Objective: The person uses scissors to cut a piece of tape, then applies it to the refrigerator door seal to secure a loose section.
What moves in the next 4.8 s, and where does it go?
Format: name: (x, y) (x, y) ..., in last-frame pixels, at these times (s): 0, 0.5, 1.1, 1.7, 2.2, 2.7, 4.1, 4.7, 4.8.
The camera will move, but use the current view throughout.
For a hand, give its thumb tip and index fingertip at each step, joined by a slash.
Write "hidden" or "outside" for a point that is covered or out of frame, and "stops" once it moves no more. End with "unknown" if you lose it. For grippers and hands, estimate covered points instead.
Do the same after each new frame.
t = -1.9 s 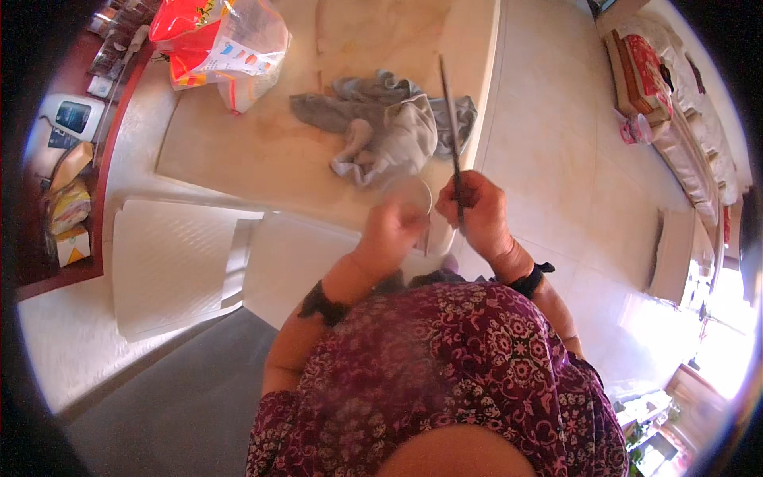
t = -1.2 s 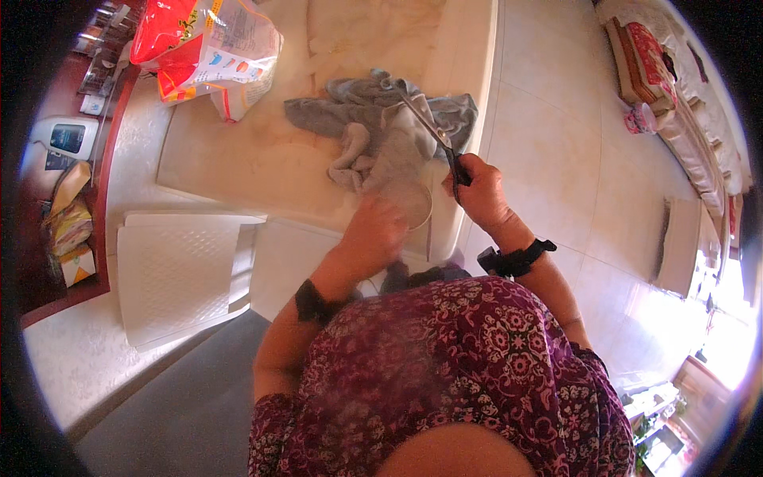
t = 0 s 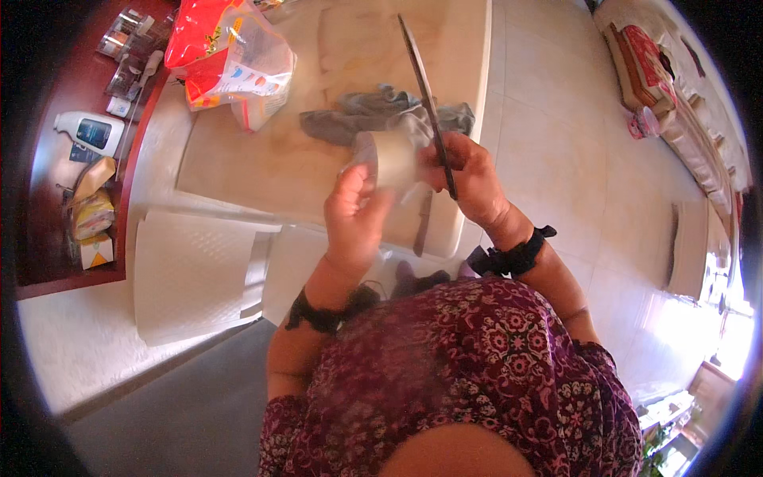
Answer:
black-handled scissors: (430, 113) (447, 126) (436, 130) (432, 147) (462, 172) (481, 162) (480, 177) (481, 195) (482, 195)
roll of clear tape: (386, 159) (414, 173) (415, 192) (427, 227) (439, 234) (449, 238) (436, 228) (400, 223) (399, 223)
left hand: (390, 190)/(385, 165) (401, 205)/(410, 187) (399, 209)/(399, 202) (390, 196)/(393, 196) (411, 206)/(418, 190) (432, 225)/(436, 202) (400, 188)/(403, 188) stops
right hand: (429, 168)/(432, 160) (435, 161)/(434, 162) (423, 181)/(422, 172) (421, 192)/(422, 185) (447, 246)/(455, 222) (458, 239)/(468, 212) (467, 246)/(473, 217) (508, 235)/(510, 197) (510, 235)/(510, 197)

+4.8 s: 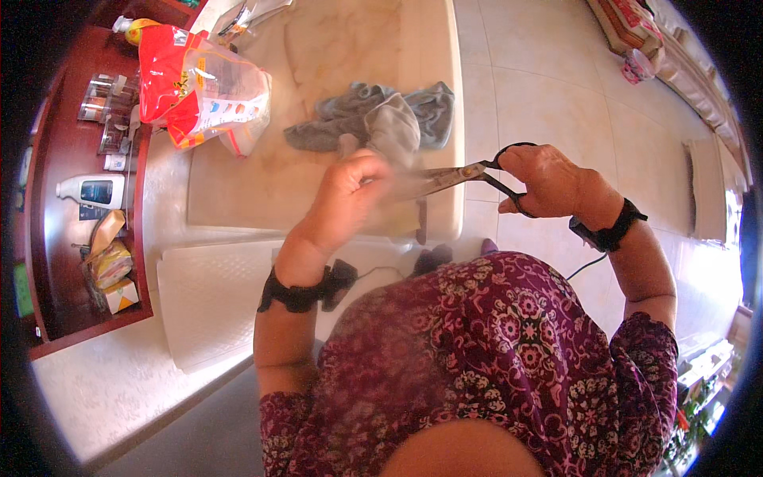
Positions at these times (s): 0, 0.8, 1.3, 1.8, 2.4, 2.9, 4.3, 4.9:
black-handled scissors: (470, 173) (446, 202) (447, 204) (432, 208) (378, 128) (353, 159) hidden hidden
roll of clear tape: (389, 218) (388, 240) (382, 240) (368, 245) (333, 215) (390, 270) outside outside
strip of clear tape: hidden hidden hidden hidden hidden (364, 231) outside outside
left hand: (388, 183)/(390, 183) (383, 190)/(386, 190) (370, 190)/(376, 193) (360, 192)/(366, 195) (282, 190)/(292, 191) (324, 248)/(341, 243) outside outside
right hand: (509, 208)/(501, 168) (490, 232)/(490, 203) (487, 227)/(491, 207) (473, 229)/(473, 209) (416, 143)/(413, 128) (383, 213)/(369, 207) outside outside

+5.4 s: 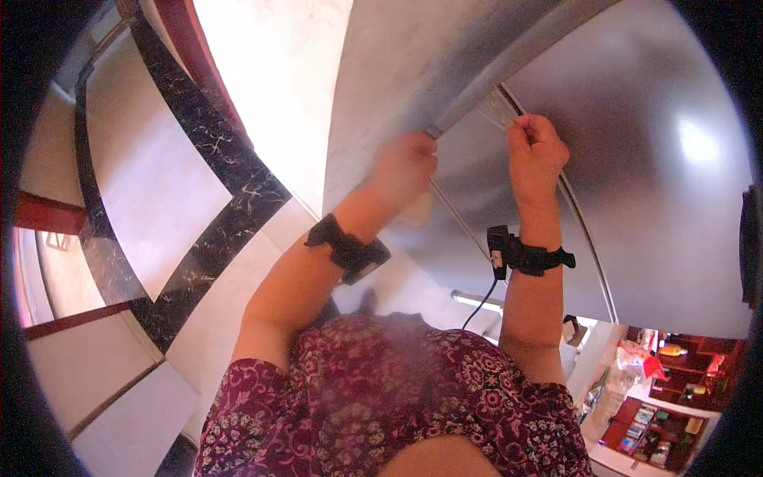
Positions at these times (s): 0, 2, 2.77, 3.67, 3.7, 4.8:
roll of clear tape: (415, 206) (478, 172) (483, 173) (469, 179) (471, 181) (459, 201)
strip of clear tape: (497, 117) (509, 126) (512, 129) (502, 130) stops
left hand: (427, 163)/(429, 157) (496, 124)/(498, 120) (498, 116)/(496, 120) (486, 123)/(489, 121) (488, 126)/(492, 122) (481, 146)/(480, 127)
right hand: (514, 125)/(518, 122) (527, 135)/(532, 133) (533, 143)/(536, 138) (524, 149)/(520, 136) (524, 147)/(519, 134) (457, 215)/(465, 204)

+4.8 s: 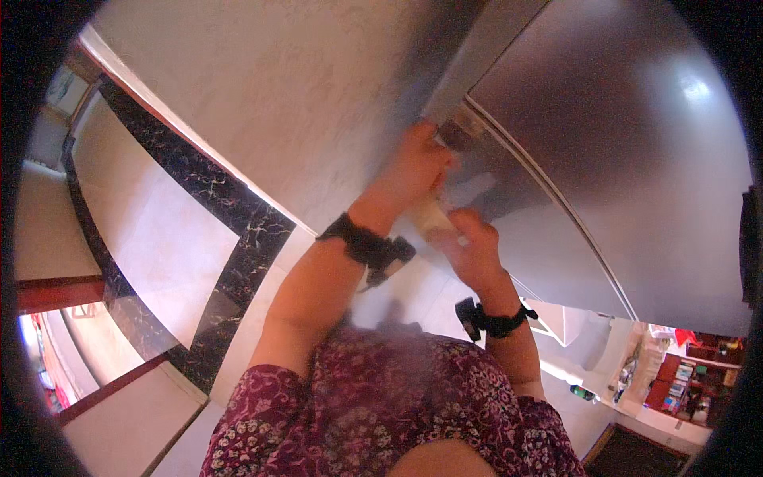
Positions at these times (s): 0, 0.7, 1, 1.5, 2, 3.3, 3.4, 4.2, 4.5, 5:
roll of clear tape: (433, 221) (509, 317) (518, 316) (529, 304) (548, 310) (549, 299) stops
strip of clear tape: (467, 123) (449, 105) hidden hidden hidden (448, 103) (449, 103) (458, 112) stops
left hand: (445, 153)/(442, 128) (444, 129)/(435, 85) (471, 158)/(452, 110) (506, 158)/(472, 110) (458, 91)/(447, 79) (440, 104)/(443, 100) (433, 105)/(436, 98) (459, 118)/(456, 94) (462, 125)/(456, 100) (460, 106)/(461, 103)
right hand: (433, 237)/(440, 221) (510, 322)/(513, 321) (519, 321)/(521, 319) (532, 309)/(535, 309) (553, 313)/(554, 312) (553, 300)/(554, 301) stops

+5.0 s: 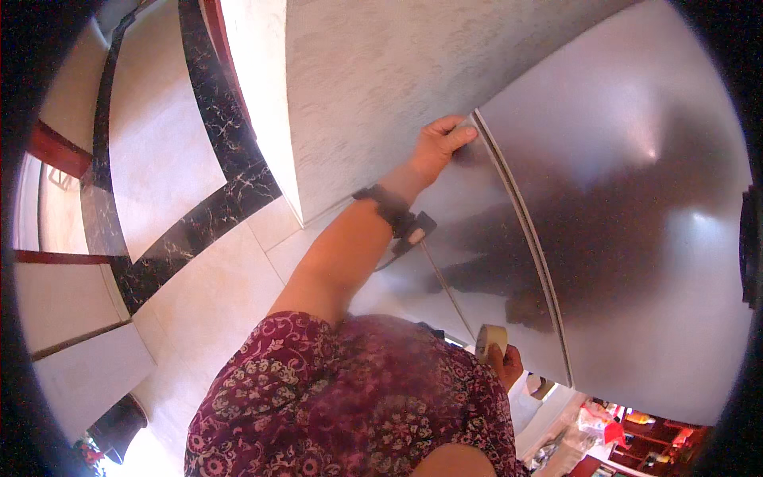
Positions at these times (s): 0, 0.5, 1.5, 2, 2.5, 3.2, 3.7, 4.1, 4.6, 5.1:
roll of clear tape: (491, 343) (492, 339) (490, 345) (490, 347) (489, 345) (492, 348) (484, 352) (447, 353) (426, 387) (397, 416)
left hand: (474, 130)/(476, 130) (463, 119)/(470, 132) (480, 91)/(480, 113) (462, 77)/(477, 103) (474, 75)/(475, 108) (477, 85)/(480, 107) (484, 84)/(485, 99) (478, 111)/(477, 107) (496, 126)/(481, 112) (498, 122)/(479, 105)
right hand: (495, 345)/(495, 346) (497, 341)/(497, 344) (496, 347)/(494, 351) (495, 349)/(493, 353) (494, 348)/(493, 350) (495, 351)/(495, 353) (491, 354)/(487, 358) (463, 353)/(458, 358) (440, 390)/(430, 392) (410, 420)/(400, 421)

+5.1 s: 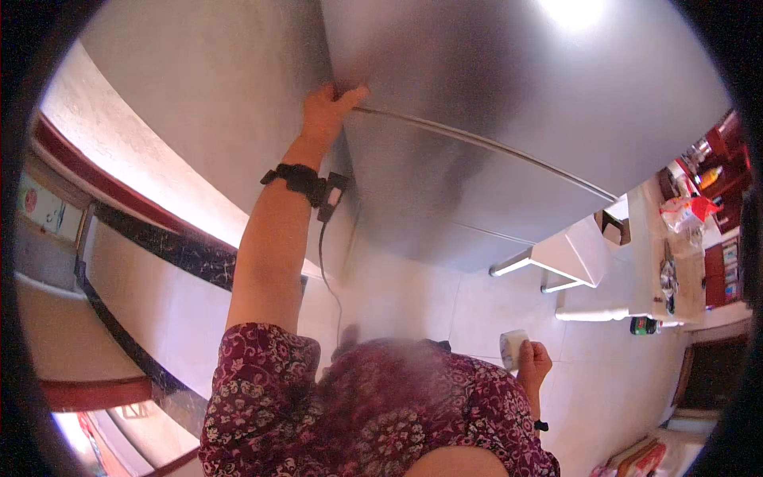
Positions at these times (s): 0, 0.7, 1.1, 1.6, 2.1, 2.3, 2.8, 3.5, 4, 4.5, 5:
roll of clear tape: (514, 349) (458, 354) (442, 309) (315, 297) (292, 346) (295, 352) (291, 351) (296, 339) (288, 344) (294, 349) (291, 343)
left hand: (362, 92)/(346, 94) (394, 102)/(374, 86) (382, 164)/(381, 151) (323, 284)/(340, 273) (293, 354)/(296, 344) (295, 360)/(298, 350) (285, 342)/(294, 348) (291, 330)/(298, 337) (282, 336)/(286, 341) (287, 338)/(293, 344) (285, 332)/(291, 337)
right hand: (526, 343)/(521, 351) (474, 349)/(469, 359) (454, 306)/(452, 312) (320, 283)/(315, 277) (356, 86)/(366, 65) (365, 90)/(365, 64) (376, 84)/(369, 65) (361, 102)/(359, 82) (374, 102)/(375, 90) (380, 101)/(372, 93) (366, 100)/(363, 96)

